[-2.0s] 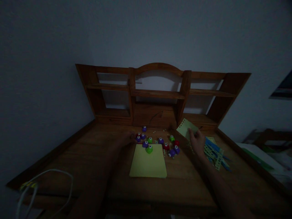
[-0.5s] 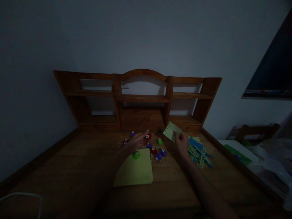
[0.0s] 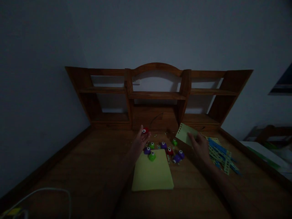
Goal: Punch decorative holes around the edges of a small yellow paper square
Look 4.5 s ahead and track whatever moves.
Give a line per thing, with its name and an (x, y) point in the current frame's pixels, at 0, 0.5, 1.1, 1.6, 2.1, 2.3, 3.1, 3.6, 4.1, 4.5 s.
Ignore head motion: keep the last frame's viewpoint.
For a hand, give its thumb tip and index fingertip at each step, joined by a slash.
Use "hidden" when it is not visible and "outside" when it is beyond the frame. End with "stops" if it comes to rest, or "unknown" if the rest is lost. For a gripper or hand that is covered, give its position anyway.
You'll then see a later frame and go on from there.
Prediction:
small yellow paper square: (186, 134) (179, 139) (180, 139) (177, 137) (176, 139) (176, 139) (176, 138) (174, 140) stops
red craft punch: (145, 132) (144, 135) (150, 135) (155, 138) (160, 142) (160, 142) (161, 144) (161, 144) (162, 145) (163, 146)
left hand: (146, 131)/(145, 127) (143, 128)/(150, 134) (156, 137)/(154, 133) (162, 144)/(158, 137) (165, 150)/(162, 140) (165, 150)/(162, 140) (166, 151)/(164, 141) (167, 151)/(164, 143) (168, 153)/(165, 145) (170, 154)/(167, 146)
right hand: (190, 134)/(192, 139) (182, 138)/(180, 135) (181, 141)/(179, 138) (180, 140)/(180, 140) (179, 141)/(178, 142) (179, 141)/(178, 144) (179, 140)/(180, 145) (177, 144)/(177, 145) stops

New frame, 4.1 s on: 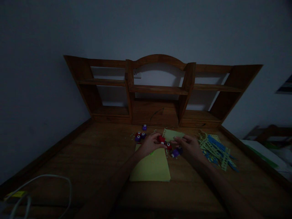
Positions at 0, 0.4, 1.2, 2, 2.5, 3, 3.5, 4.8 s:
red craft punch: (161, 139) (162, 141) (162, 141) (160, 140) (164, 141) (152, 130) (156, 134) (162, 139)
left hand: (167, 147)/(164, 140) (168, 148)/(166, 140) (169, 148)/(167, 142) (168, 144)/(165, 140) (169, 146)/(167, 141) (157, 130)/(158, 130) (162, 136)/(161, 133) (167, 147)/(164, 136)
right hand: (177, 138)/(176, 140) (177, 138)/(176, 139) (178, 138)/(178, 143) (174, 141)/(174, 144) (175, 142)/(176, 147) (177, 139)/(175, 141) (178, 137)/(176, 140) (176, 141)/(173, 140)

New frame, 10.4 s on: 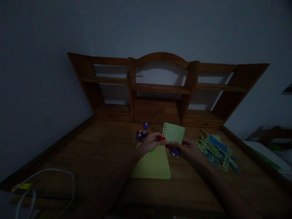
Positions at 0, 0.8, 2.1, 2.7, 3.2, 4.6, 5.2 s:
small yellow paper square: (173, 133) (178, 135) (180, 134) (180, 137) (178, 142) (179, 143) (181, 142)
left hand: (168, 143)/(165, 140) (171, 147)/(169, 141) (168, 142)/(167, 134) (168, 144)/(167, 134) (170, 146)/(168, 137) (166, 139)/(168, 134) (166, 137)/(169, 133)
right hand: (174, 143)/(172, 145) (177, 140)/(177, 145) (178, 139)/(176, 141) (179, 139)/(177, 137) (178, 141)/(175, 139) (179, 137)/(179, 140) (181, 135)/(181, 139)

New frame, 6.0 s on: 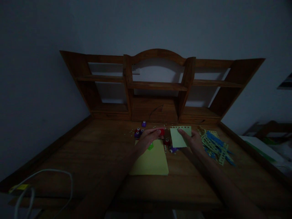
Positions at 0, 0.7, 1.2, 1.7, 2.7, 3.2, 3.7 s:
red craft punch: (161, 132) (164, 136) (164, 137) (164, 137) (163, 136) (144, 126) (145, 125)
left hand: (160, 131)/(165, 128) (163, 134)/(167, 136) (164, 136)/(168, 132) (163, 133)/(168, 131) (161, 132)/(166, 130) (144, 120)/(147, 123) (143, 121)/(145, 123)

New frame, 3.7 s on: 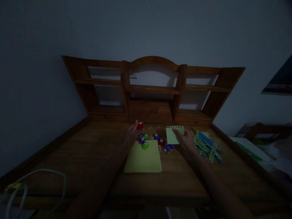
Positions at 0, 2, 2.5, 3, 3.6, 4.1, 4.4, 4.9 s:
small yellow paper square: (175, 135) (180, 132) (181, 131) (180, 131) (176, 131) stops
red craft punch: (141, 126) (150, 130) stops
green craft punch: (145, 145) (145, 145) (145, 145) (145, 145) (145, 144) (145, 143) (145, 139) hidden
right hand: (175, 129)/(175, 132) (183, 128)/(184, 132) (184, 128)/(184, 130) (182, 128)/(182, 130) (178, 129)/(178, 132) stops

